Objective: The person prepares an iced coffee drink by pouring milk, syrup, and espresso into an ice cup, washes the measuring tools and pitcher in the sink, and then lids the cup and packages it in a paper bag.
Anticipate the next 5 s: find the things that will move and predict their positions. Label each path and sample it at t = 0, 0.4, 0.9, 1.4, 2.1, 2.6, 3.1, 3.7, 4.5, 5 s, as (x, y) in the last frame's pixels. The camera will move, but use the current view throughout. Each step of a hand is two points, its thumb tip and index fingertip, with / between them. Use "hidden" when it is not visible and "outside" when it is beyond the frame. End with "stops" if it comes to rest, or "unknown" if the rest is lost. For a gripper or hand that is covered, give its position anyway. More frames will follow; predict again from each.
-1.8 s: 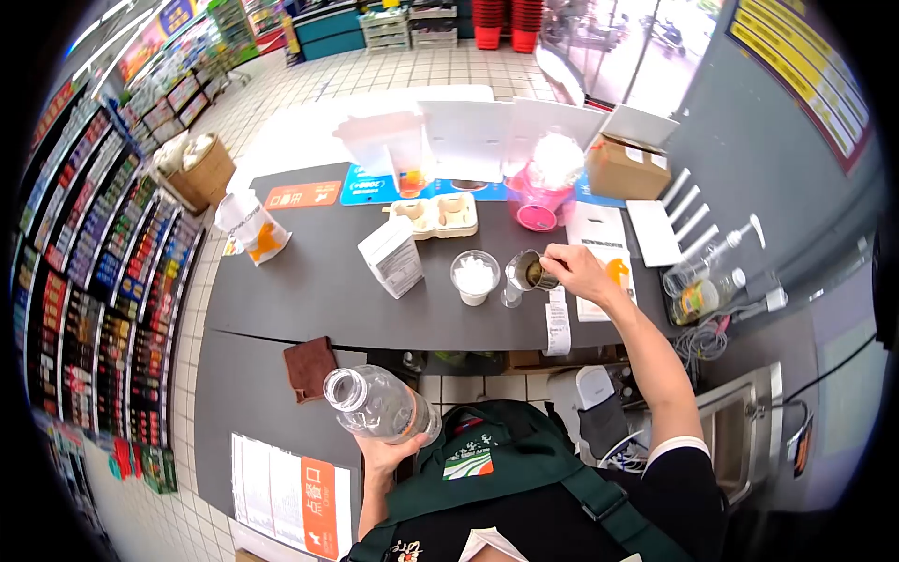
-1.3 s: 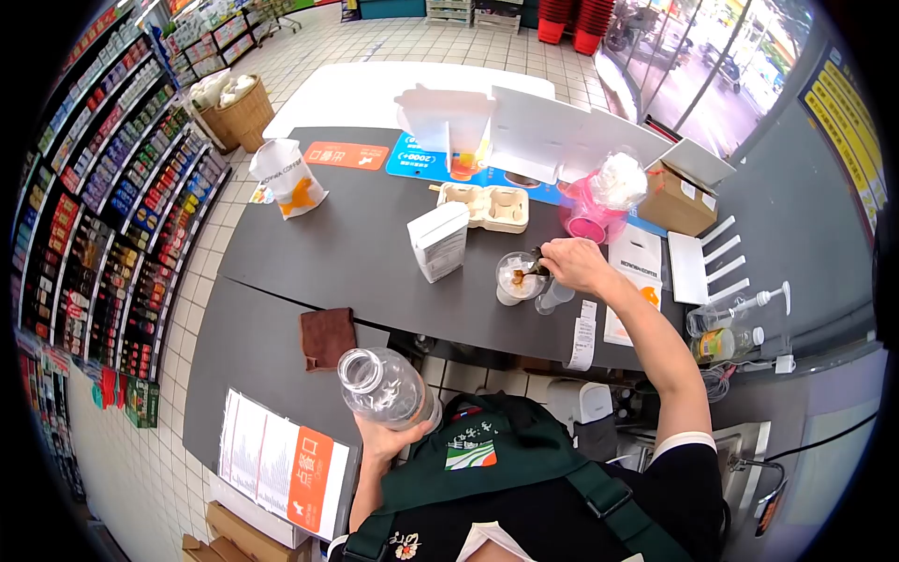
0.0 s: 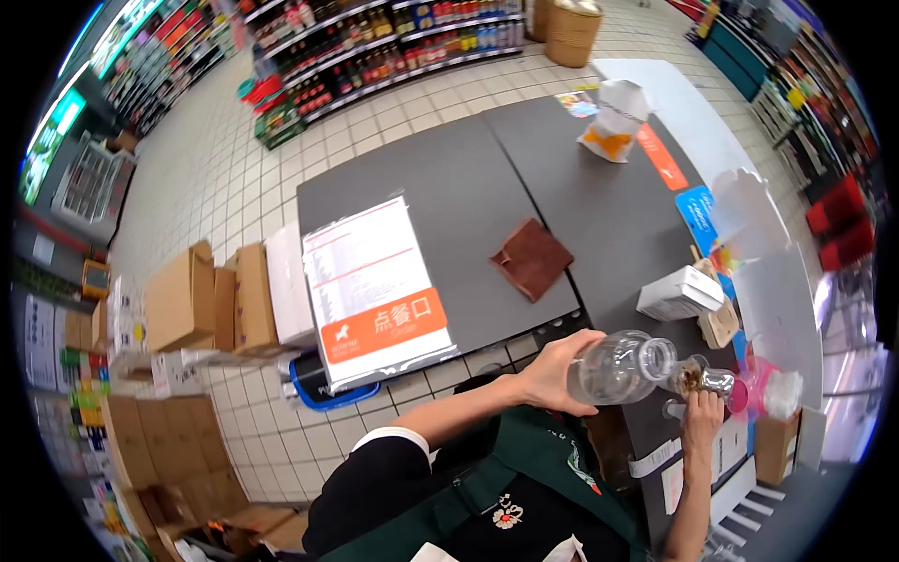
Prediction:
clear plastic bottle: (618, 368) (602, 357) (595, 346) (603, 340) (652, 351) (681, 369) (688, 360) (692, 350) (695, 355) (689, 357)
small steel pitcher: (716, 384) (711, 379) (708, 380) (707, 380) (734, 409) (707, 413) (710, 407) (706, 405) (703, 407) (700, 408)
left hand: (591, 408)/(607, 337) (577, 400)/(585, 331) (570, 389)/(574, 318) (575, 380)/(581, 309) (625, 390)/(652, 329) (645, 379)/(683, 339) (657, 360)/(695, 330) (660, 349)/(700, 321) (663, 353)/(703, 328) (656, 354)/(698, 329)
right hand: (692, 402)/(692, 402) (690, 399)/(691, 401) (688, 403)/(689, 401) (690, 400)/(692, 400) (738, 435)/(730, 435) (705, 434)/(696, 435) (709, 426)/(698, 427) (704, 423)/(694, 426) stops

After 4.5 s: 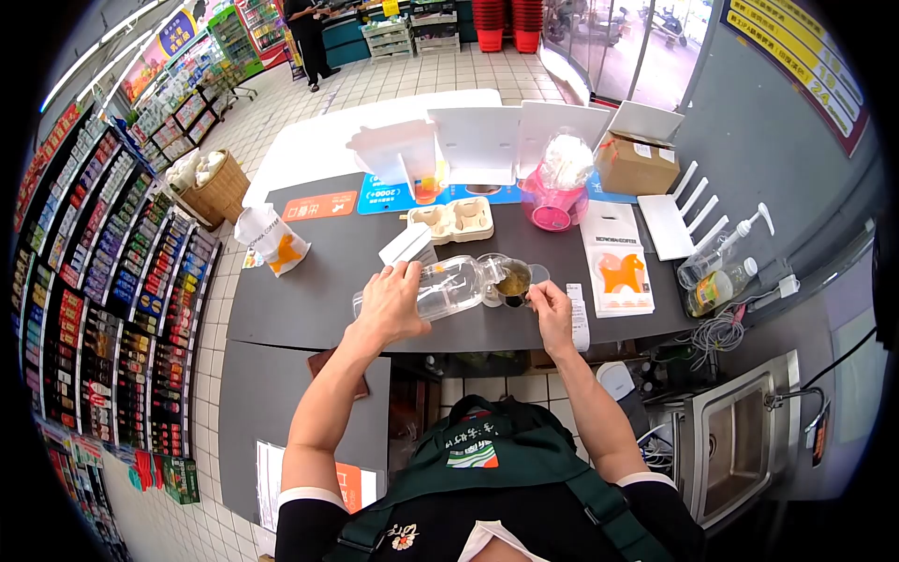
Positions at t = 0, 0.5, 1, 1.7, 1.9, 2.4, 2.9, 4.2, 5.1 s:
clear plastic bottle: (440, 289) (441, 294) (426, 293) (401, 355) (400, 359) (397, 360) (399, 359) stops
small steel pitcher: (513, 282) (513, 286) (520, 279) (523, 277) (523, 272) (518, 272) (516, 269) (509, 254) (573, 302)
left hand: (421, 323)/(415, 274) (423, 328)/(417, 279) (442, 331)/(407, 286) (417, 387)/(382, 351) (416, 390)/(381, 354) (413, 391)/(378, 356) (416, 390)/(379, 356) (414, 393)/(379, 361) (428, 389)/(395, 352)
right hand: (532, 287)/(530, 300) (533, 290)/(531, 302) (542, 272)/(540, 285) (527, 260)/(536, 267) (528, 256)/(537, 261) (524, 259)/(533, 263) (521, 258)/(532, 262) (505, 279)/(509, 277) (596, 314)/(591, 325)

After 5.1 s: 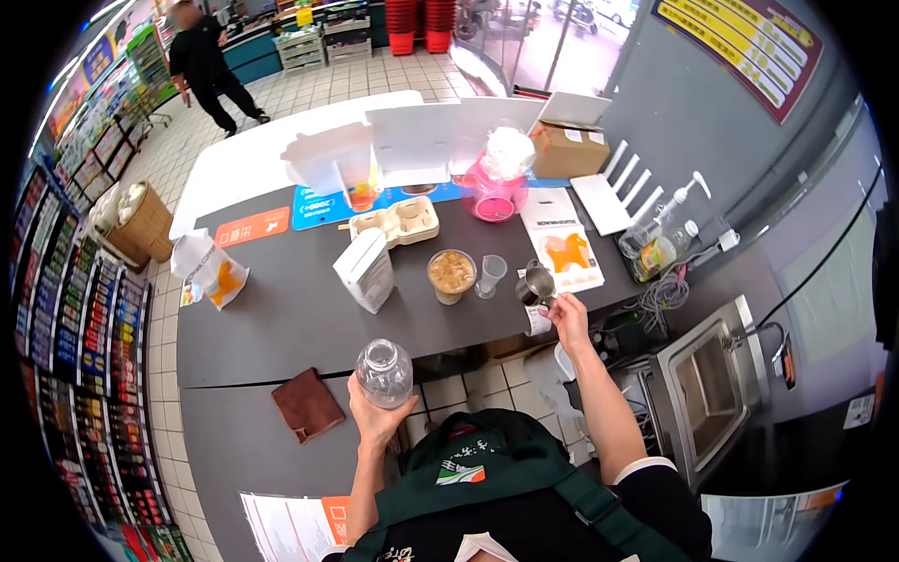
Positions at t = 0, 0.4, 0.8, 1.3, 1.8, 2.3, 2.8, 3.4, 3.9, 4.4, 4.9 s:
clear plastic bottle: (384, 375) (406, 364) (453, 353) (590, 419) (647, 517) (672, 527) (700, 556) (716, 548) (726, 544) outside (759, 555)
small steel pitcher: (535, 285) (515, 234) stops
white bottle cap: hidden hidden hidden (665, 547) (660, 549) (719, 554) outside outside (742, 560) hidden outside
left hand: (414, 399)/(370, 368) (441, 381)/(393, 356) (478, 377)/(436, 348) (579, 451)/(593, 407) (630, 537)/(659, 502) (657, 540)/(686, 514) outside/(697, 545) (698, 556)/(726, 535) (712, 550)/(740, 531) unknown
right hand: (558, 293)/(556, 303) (519, 246)/(516, 252) (549, 285)/(550, 285) (632, 507)/(636, 514) (648, 543)/(657, 551) (703, 557)/(714, 547) outside (744, 556)/outside (748, 560)/outside unknown

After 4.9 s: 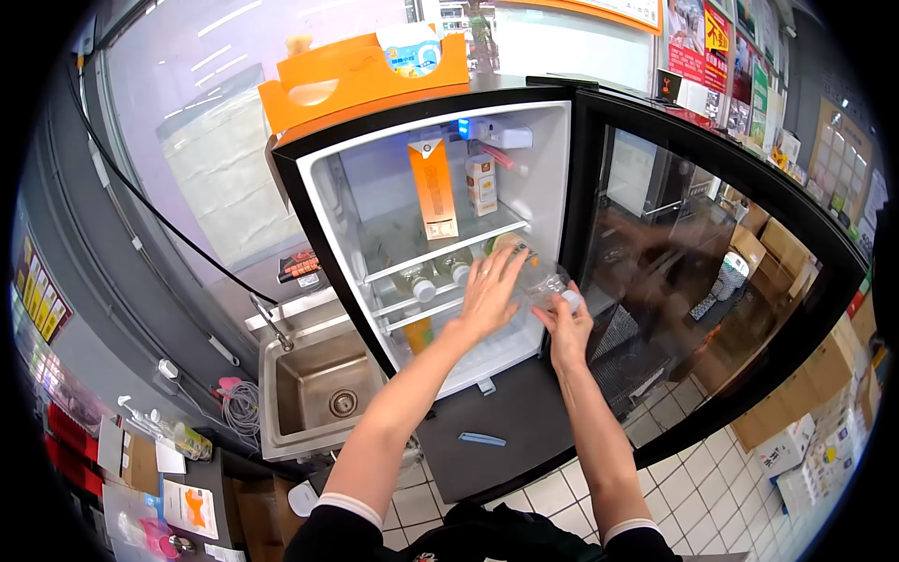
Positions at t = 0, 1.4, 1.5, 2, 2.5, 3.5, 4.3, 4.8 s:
clear plastic bottle: (535, 277) (487, 254) (487, 254) (487, 254) hidden hidden hidden hidden
white bottle cap: (569, 301) (498, 262) (498, 262) (498, 262) hidden hidden hidden hidden
black-framed glass fridge door: (709, 267) (709, 267) (688, 285) (553, 298) (486, 286) (486, 286) hidden hidden
left hand: (515, 306)/(523, 253) (472, 459)/(460, 429) (495, 460)/(489, 429) (484, 492)/(473, 440) (415, 444)/(389, 425) (355, 539)/(334, 528) outside outside
right hand: (554, 295)/(567, 282) (626, 485)/(648, 475) (625, 479)/(648, 465) (530, 522)/(527, 503) (308, 94)/(306, 92) (203, 130)/(222, 104) (219, 551)/(214, 541) (194, 503)/(195, 498)

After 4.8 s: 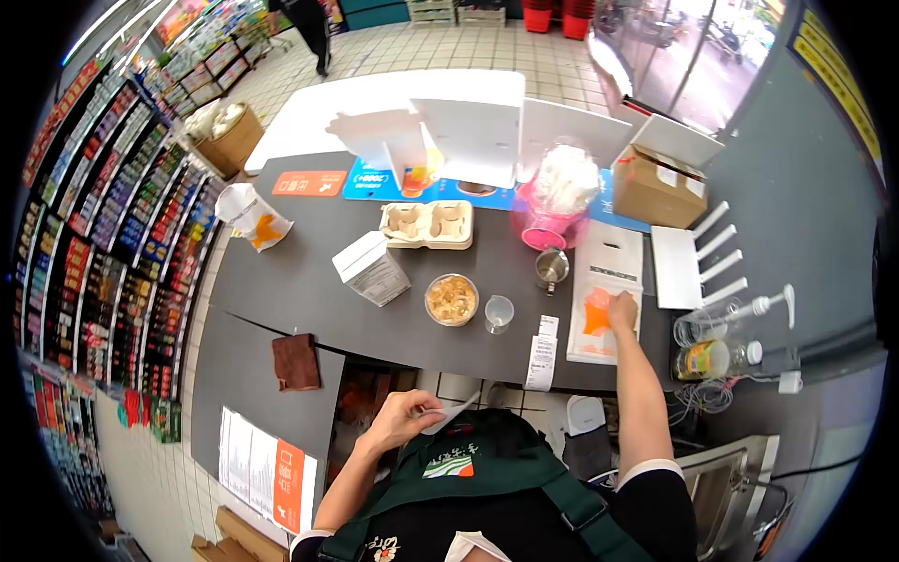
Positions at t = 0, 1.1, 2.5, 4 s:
round white sealing paper: (449, 414) (451, 299) (437, 294) (439, 300)
clear plastic cup lid: hidden (474, 324) (437, 293) (439, 300)
left hand: (438, 413)/(434, 408) (432, 293)/(424, 296) (425, 303)/(428, 309) (463, 322)/(463, 292)
right hand: (612, 296)/(618, 298) (467, 353)/(479, 283) (444, 327)/(433, 278) (435, 321)/(424, 292)

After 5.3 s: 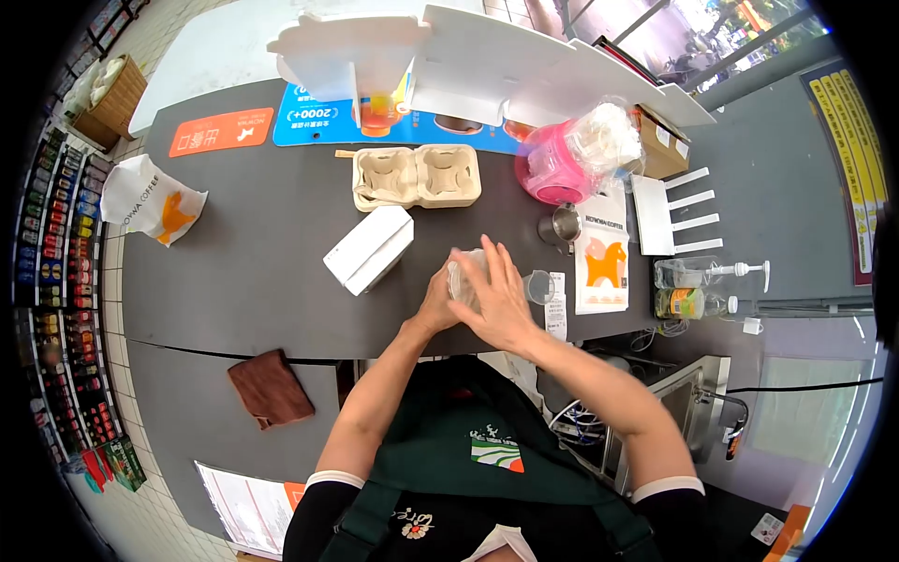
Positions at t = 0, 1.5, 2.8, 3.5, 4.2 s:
small clear measuring cup: (538, 287) (538, 287) (538, 287) (645, 358) (669, 446)
left hand: (485, 298)/(476, 258) (485, 334)/(483, 270) (535, 322)/(515, 308) (631, 370)/(637, 352) (692, 408)/(701, 405)
right hand: (459, 294)/(466, 249) (570, 235)/(575, 219) (599, 269)/(604, 273) (635, 371)/(652, 354) (664, 438)/(669, 441)

